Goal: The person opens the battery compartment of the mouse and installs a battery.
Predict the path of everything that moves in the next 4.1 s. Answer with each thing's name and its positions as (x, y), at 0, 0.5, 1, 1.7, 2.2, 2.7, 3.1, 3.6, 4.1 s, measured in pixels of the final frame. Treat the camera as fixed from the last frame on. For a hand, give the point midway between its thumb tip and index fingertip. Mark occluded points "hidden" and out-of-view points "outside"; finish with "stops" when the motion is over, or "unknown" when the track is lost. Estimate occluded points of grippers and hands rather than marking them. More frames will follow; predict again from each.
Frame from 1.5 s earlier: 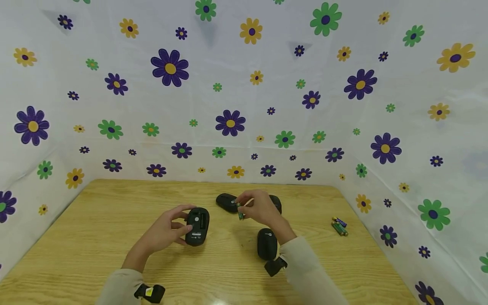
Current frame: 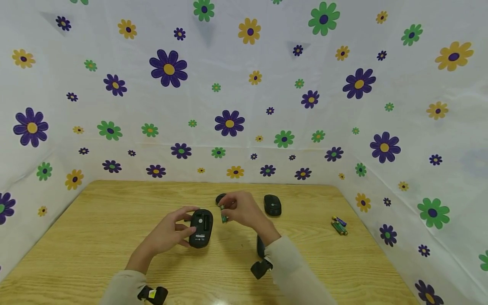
green AA battery: (223, 215) (219, 216) (214, 218) (210, 220) (208, 222) stops
right hand: (223, 208) (218, 209) (213, 211) (210, 210) stops

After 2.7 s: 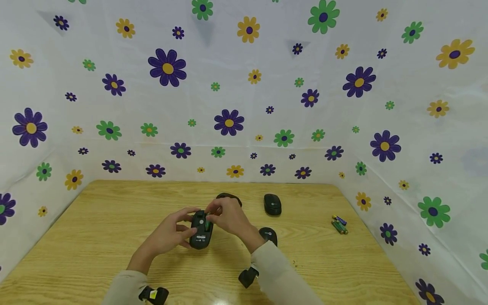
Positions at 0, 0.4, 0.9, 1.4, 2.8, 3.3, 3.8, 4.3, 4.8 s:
black wireless mouse: (201, 230) (201, 230) (201, 228) (201, 228) (193, 229) (185, 240) (173, 234) (170, 229) (168, 229)
green AA battery: (207, 224) (207, 224) (206, 223) (206, 223) (200, 224) (191, 233) (179, 228) (176, 223) (175, 223)
left hand: (202, 217) (202, 217) (201, 216) (201, 215) (195, 216) (188, 226) (175, 222) (170, 219) (169, 219)
right hand: (209, 214) (209, 214) (208, 210) (207, 211) (201, 215) (195, 227) (182, 225) (179, 221) (178, 222)

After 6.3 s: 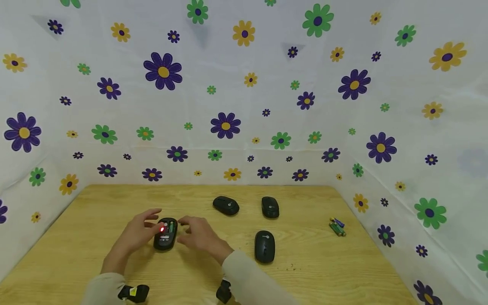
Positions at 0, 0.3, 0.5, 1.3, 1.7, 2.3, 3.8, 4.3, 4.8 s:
black wireless mouse: (226, 206) (226, 206) (226, 206) (225, 206) (224, 208) (224, 208) (225, 203) (224, 211) (224, 218)
left hand: (167, 214) (181, 205) (194, 204) (222, 196) (223, 198) (225, 199) (229, 200) (226, 200) (223, 202)
right hand: (182, 227) (195, 218) (208, 209) (229, 196) (230, 199) (230, 204) (231, 195) (230, 202) (231, 208)

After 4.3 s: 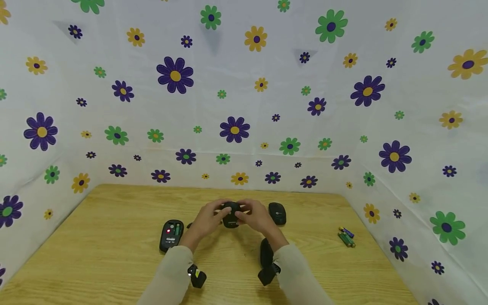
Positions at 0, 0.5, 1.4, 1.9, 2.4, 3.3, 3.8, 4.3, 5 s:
black wireless mouse: (231, 215) (230, 223) (232, 238) stops
black mouse battery cover: (232, 206) (231, 212) (233, 224) (233, 224) (234, 225) (232, 226) (231, 227) (232, 226) (233, 221)
left hand: (233, 204) (230, 206) (232, 222) stops
right hand: (237, 207) (237, 212) (235, 225) (236, 224) (236, 226) (234, 226) (233, 227) (233, 227) (235, 220)

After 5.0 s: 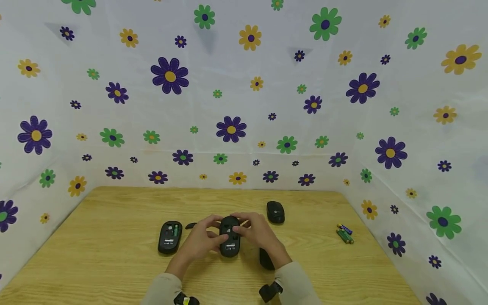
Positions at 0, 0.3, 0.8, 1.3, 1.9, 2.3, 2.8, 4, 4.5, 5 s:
black mouse battery cover: (231, 221) (230, 220) (229, 215) (232, 207) (230, 205) (232, 206) (233, 207) (237, 210) stops
right hand: (234, 220) (233, 218) (232, 212) (234, 204) (233, 203) (234, 204) (236, 205) (241, 207) stops

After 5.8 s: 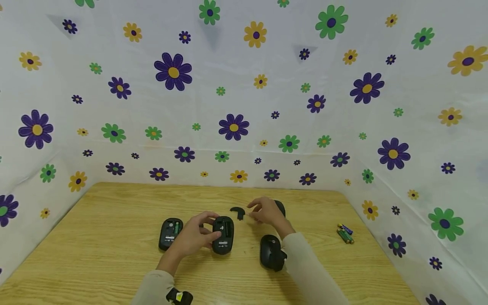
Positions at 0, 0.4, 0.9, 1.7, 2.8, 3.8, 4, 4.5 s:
green AA battery: (343, 236) (343, 236) (343, 236) hidden (339, 233) (329, 238) stops
right hand: (250, 209) (265, 210) (294, 216) (328, 219) (336, 229) (325, 231) stops

